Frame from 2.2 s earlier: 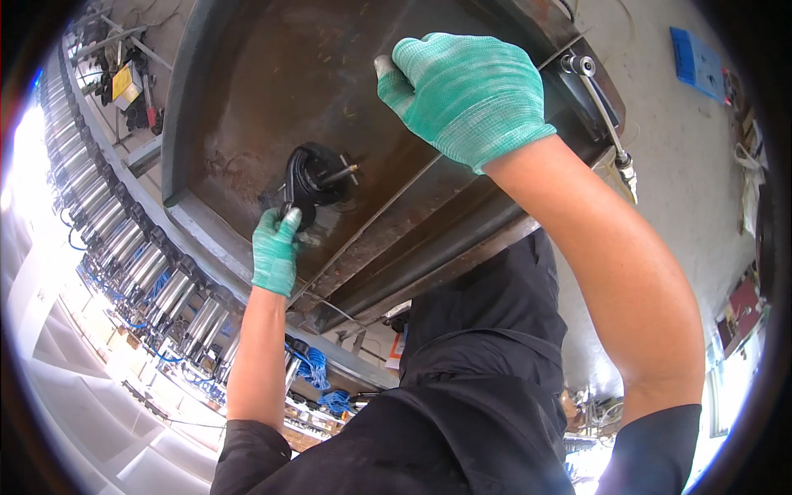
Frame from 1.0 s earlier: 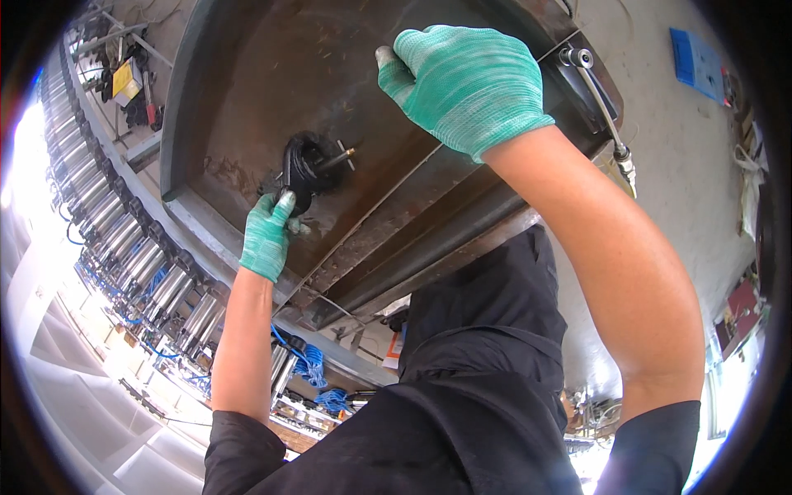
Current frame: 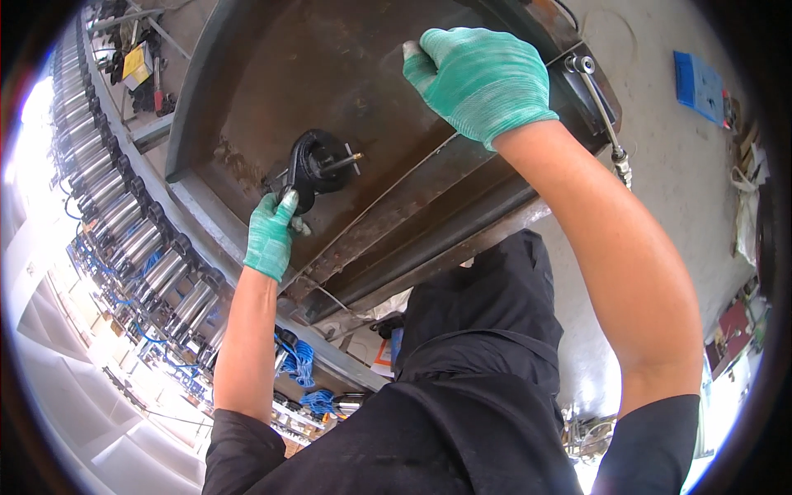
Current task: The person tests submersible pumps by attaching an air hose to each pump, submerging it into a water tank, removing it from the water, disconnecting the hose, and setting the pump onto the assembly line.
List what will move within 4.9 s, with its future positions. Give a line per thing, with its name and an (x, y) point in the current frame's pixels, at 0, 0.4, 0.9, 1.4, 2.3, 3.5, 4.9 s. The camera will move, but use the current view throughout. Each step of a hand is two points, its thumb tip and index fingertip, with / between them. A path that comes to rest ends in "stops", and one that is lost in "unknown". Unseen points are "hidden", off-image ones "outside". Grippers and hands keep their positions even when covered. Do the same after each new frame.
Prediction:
steel and black submersible pump: (312, 168) (274, 217) (267, 326) (345, 301) (357, 282) (361, 275) (359, 276)
T-shaped air fitting with brass tip: (344, 161) (323, 217) (340, 304) (436, 241) hidden hidden hidden
metal T-handle socket wrench: hidden hidden (223, 369) (223, 369) (295, 351) (292, 357) (286, 365)
left hand: (295, 192)/(296, 194) (255, 248)/(261, 245) (275, 356)/(276, 327) (385, 298)/(383, 283) (314, 306)/(310, 292) (315, 306)/(305, 291) (320, 310)/(304, 300)
right hand: (416, 49)/(440, 60) (419, 44)/(455, 55) (350, 307)/(339, 288) (437, 243)/(433, 232) (371, 260)/(357, 251) (374, 253)/(363, 243) (373, 253)/(360, 244)

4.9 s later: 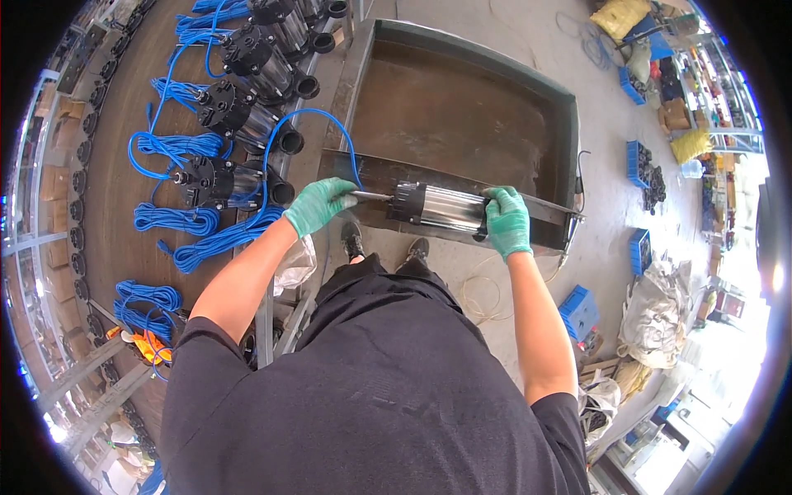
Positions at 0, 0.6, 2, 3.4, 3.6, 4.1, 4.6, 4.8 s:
steel and black submersible pump: (443, 207) hidden (438, 204) (438, 200) (440, 202) (433, 203) (445, 207) (504, 220)
T-shaped air fitting with brass tip: hidden hidden (493, 220) (502, 219) (504, 223) (488, 219) (503, 219) (556, 236)
metal T-handle socket wrench: (369, 196) (346, 185) (338, 163) stops
left hand: (354, 202)/(351, 184) (325, 174)/(331, 177) (394, 224)/(392, 185) (343, 151)/(326, 139) (341, 129)/(338, 132) (343, 182)/(346, 192) (346, 168)/(348, 190) (389, 173)/(406, 200)

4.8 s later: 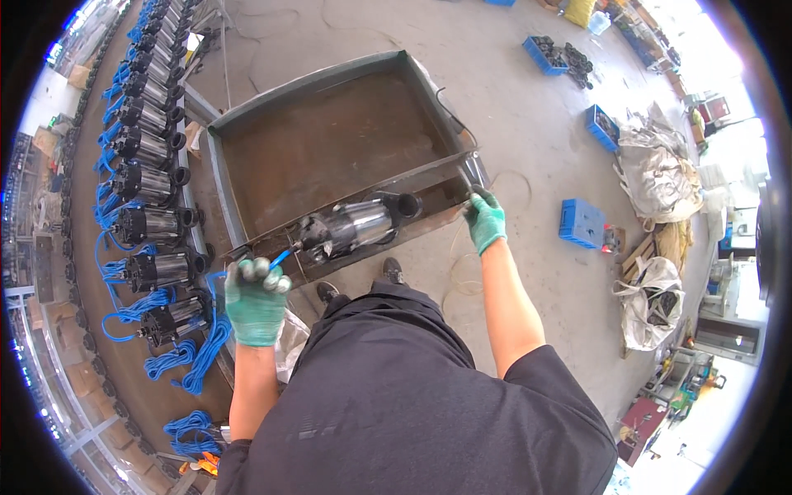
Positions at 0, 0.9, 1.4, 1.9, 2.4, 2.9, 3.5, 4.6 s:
steel and black submersible pump: (354, 226) (390, 206) (394, 206) (350, 228) (357, 226) (382, 209) (328, 245) (280, 296)
coiled blue power cable: (208, 353) (208, 353) (208, 353) (208, 353) (208, 353) (208, 353) (208, 353) (215, 433)
left hand: (231, 261)/(249, 273) (303, 234)/(343, 246) (307, 237)/(341, 236) (216, 263)/(239, 274) (234, 262)/(256, 268) (269, 233)/(297, 241) (262, 304)/(281, 303) (219, 439)/(219, 418)
right hand: (471, 194)/(472, 184) (431, 199)/(432, 190) (430, 198)/(429, 190) (412, 199)/(417, 189) (421, 200)/(425, 192) (424, 199)/(420, 190) (371, 209)/(362, 201) (324, 263)/(303, 257)

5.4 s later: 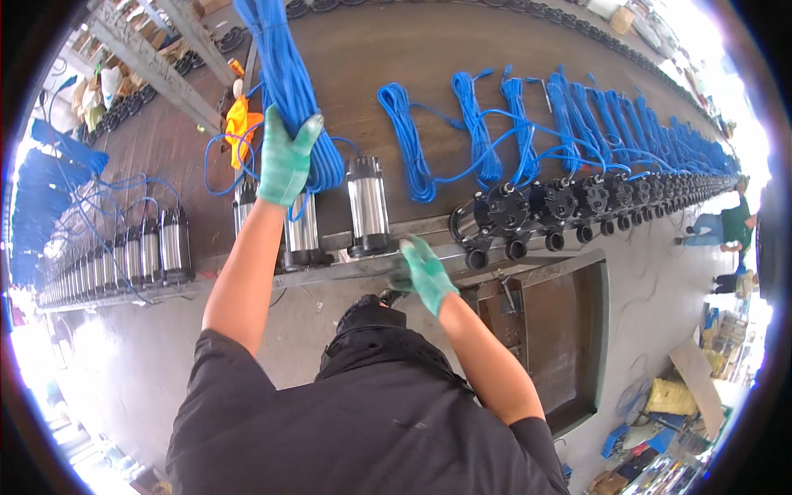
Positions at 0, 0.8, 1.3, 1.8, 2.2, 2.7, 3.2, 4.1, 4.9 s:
steel and black submersible pump: (488, 218) (493, 216) (490, 344) (490, 369) (490, 369) (489, 351) stops
T-shaped air fitting with brass tip: hidden hidden hidden hidden hidden (479, 458) (491, 459) (497, 411) (497, 413)
coiled blue power cable: (287, 87) (359, 102) stops
left hand: (320, 117)/(299, 100) (525, 172)/(508, 201) (544, 297)/(518, 323) (492, 310)/(477, 314) (495, 326)/(489, 312) (484, 341)/(491, 317) stops
right hand: (406, 243)/(402, 240) (494, 382)/(484, 375) (486, 382)/(502, 368) (514, 411)/(522, 404) (511, 417)/(514, 414) (483, 457)/(478, 461) (493, 460)/(492, 459) (500, 416)/(499, 410) (503, 422)/(494, 413)

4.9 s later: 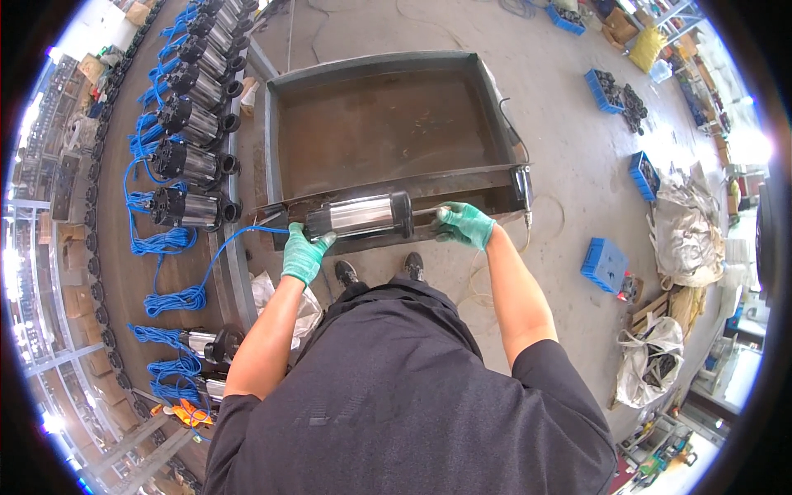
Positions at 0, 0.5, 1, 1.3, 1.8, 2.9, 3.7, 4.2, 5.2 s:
metal air chuck with hose: (527, 196) (527, 196) (527, 196) (527, 196) (527, 196) (527, 196) (527, 196) (523, 184) (458, 237)
right hand: (440, 206)/(433, 212) (438, 192)/(430, 200) (432, 194)/(439, 215) (440, 197)/(436, 206) (441, 194)/(443, 212) (432, 196)/(430, 205) (433, 223)/(438, 211) (512, 182)/(527, 180) (454, 204)/(447, 204)

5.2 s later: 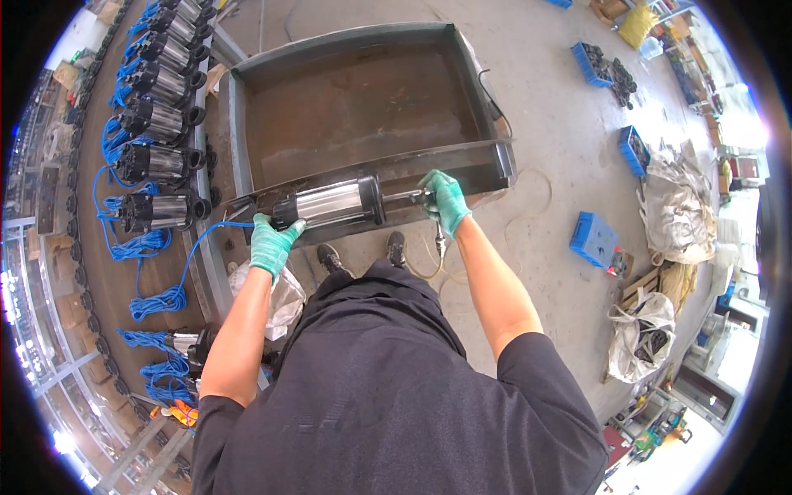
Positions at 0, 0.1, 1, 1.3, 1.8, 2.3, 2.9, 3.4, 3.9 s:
metal T-handle socket wrench: (239, 210) (239, 210) (239, 210) (239, 210) (239, 210) (241, 212) (236, 218) (269, 223) (268, 221)
metal air chuck with hose: (436, 220) (436, 220) (489, 202) (507, 177) stops
left hand: (302, 223)/(279, 217) (302, 223)/(277, 217) (300, 221)/(277, 216) (300, 223)/(277, 218) (282, 215)/(269, 212) (228, 224)/(223, 207) (233, 216)/(230, 213) (256, 220)/(257, 215) (252, 211)/(262, 214)
right hand: (430, 184)/(423, 185) (430, 184)/(422, 184) (483, 168)/(485, 161) (504, 149)/(511, 147) (447, 138)/(452, 133) (368, 163)/(370, 160) (374, 161)/(376, 159) stops

